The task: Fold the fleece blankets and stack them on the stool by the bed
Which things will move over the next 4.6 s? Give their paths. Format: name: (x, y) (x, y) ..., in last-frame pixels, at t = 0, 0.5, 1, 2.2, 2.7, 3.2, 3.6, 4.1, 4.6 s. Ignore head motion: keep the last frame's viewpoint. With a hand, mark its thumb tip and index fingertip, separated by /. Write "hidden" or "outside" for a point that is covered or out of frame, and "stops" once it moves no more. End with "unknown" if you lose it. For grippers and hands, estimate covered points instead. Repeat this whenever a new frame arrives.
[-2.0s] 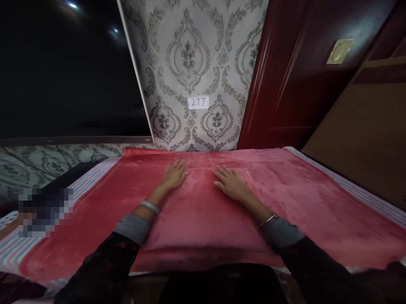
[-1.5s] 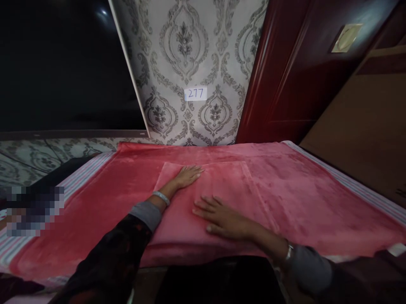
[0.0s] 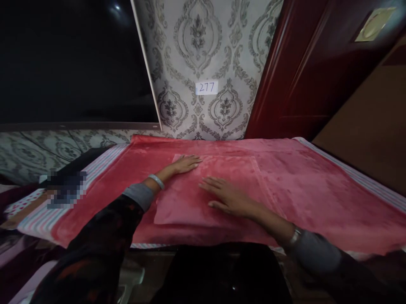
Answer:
folded pink fleece blanket: (214, 190) (214, 190) (214, 190) hidden (224, 131) (216, 184) (213, 178) stops
left hand: (198, 165)/(203, 161) (192, 166)/(198, 162) (195, 161)/(192, 156) unknown
right hand: (207, 206)/(199, 185) (180, 244)/(166, 224) (229, 163)/(228, 154) unknown

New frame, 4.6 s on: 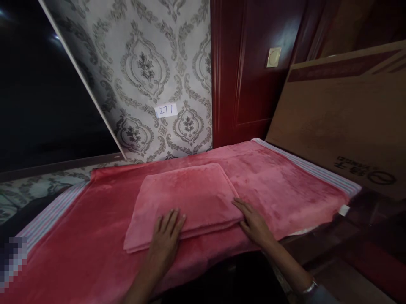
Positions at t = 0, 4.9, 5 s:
folded pink fleece blanket: (184, 204) outside outside
left hand: (170, 233)/(183, 217) outside outside

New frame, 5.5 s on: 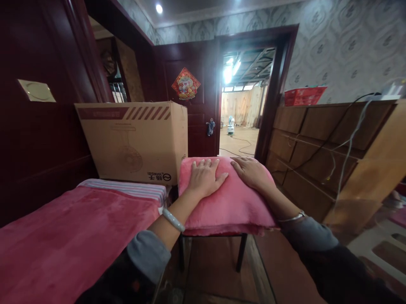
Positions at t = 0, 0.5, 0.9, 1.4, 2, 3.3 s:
left hand: (227, 174)/(218, 161) (227, 174)/(218, 160) (220, 174)/(210, 159) (220, 179)/(211, 161) (210, 185)/(207, 164) unknown
right hand: (232, 162)/(228, 159) (233, 163)/(229, 160) (217, 156)/(214, 152) (240, 162)/(237, 160) (239, 162)/(237, 160) (123, 291)/(116, 286)

